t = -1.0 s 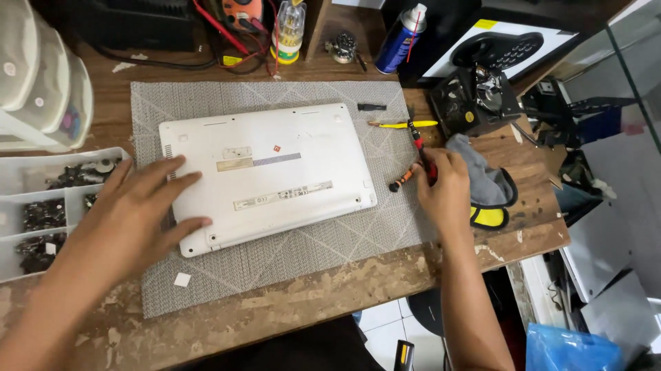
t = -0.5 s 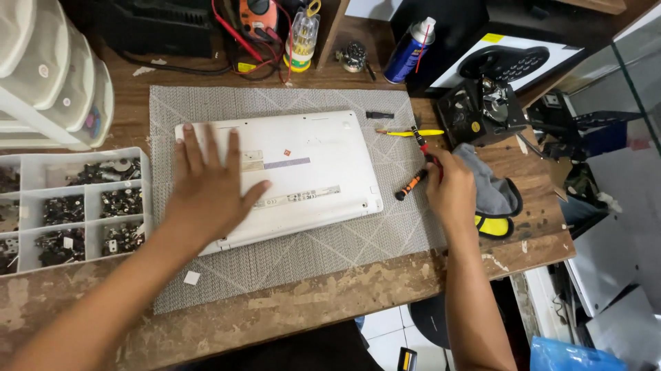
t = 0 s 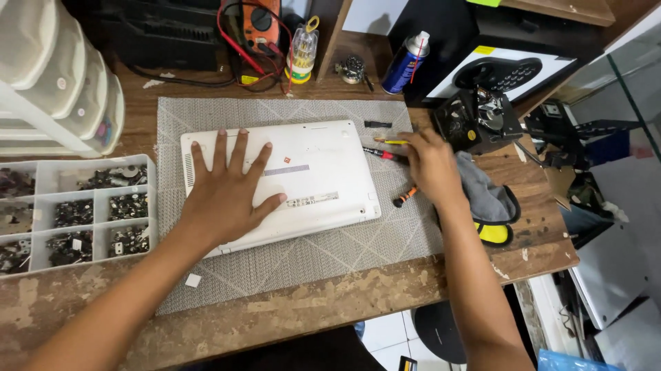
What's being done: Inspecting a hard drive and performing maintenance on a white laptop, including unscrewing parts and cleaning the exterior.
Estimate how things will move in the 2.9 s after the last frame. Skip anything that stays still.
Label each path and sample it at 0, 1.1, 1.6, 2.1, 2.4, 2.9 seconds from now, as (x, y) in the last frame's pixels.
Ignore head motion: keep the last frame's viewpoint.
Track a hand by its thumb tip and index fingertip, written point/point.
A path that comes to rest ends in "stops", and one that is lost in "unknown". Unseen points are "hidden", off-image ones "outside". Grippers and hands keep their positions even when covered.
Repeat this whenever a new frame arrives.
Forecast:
gray and yellow cleaning cloth: (487, 203) (460, 202) (394, 194) (233, 187) (219, 235) (344, 213)
yellow-handled tool: (401, 142) (412, 151) stops
left hand: (284, 197)/(267, 145) (244, 174)/(246, 146) (187, 160)/(190, 136) (155, 165)/(167, 121) (162, 161)/(181, 128) (189, 170)/(186, 148)
right hand: (407, 149)/(399, 137) (453, 186)/(476, 164) (402, 183)/(399, 147) (217, 165)/(208, 134) (199, 237)/(177, 208) (346, 203)/(334, 176)

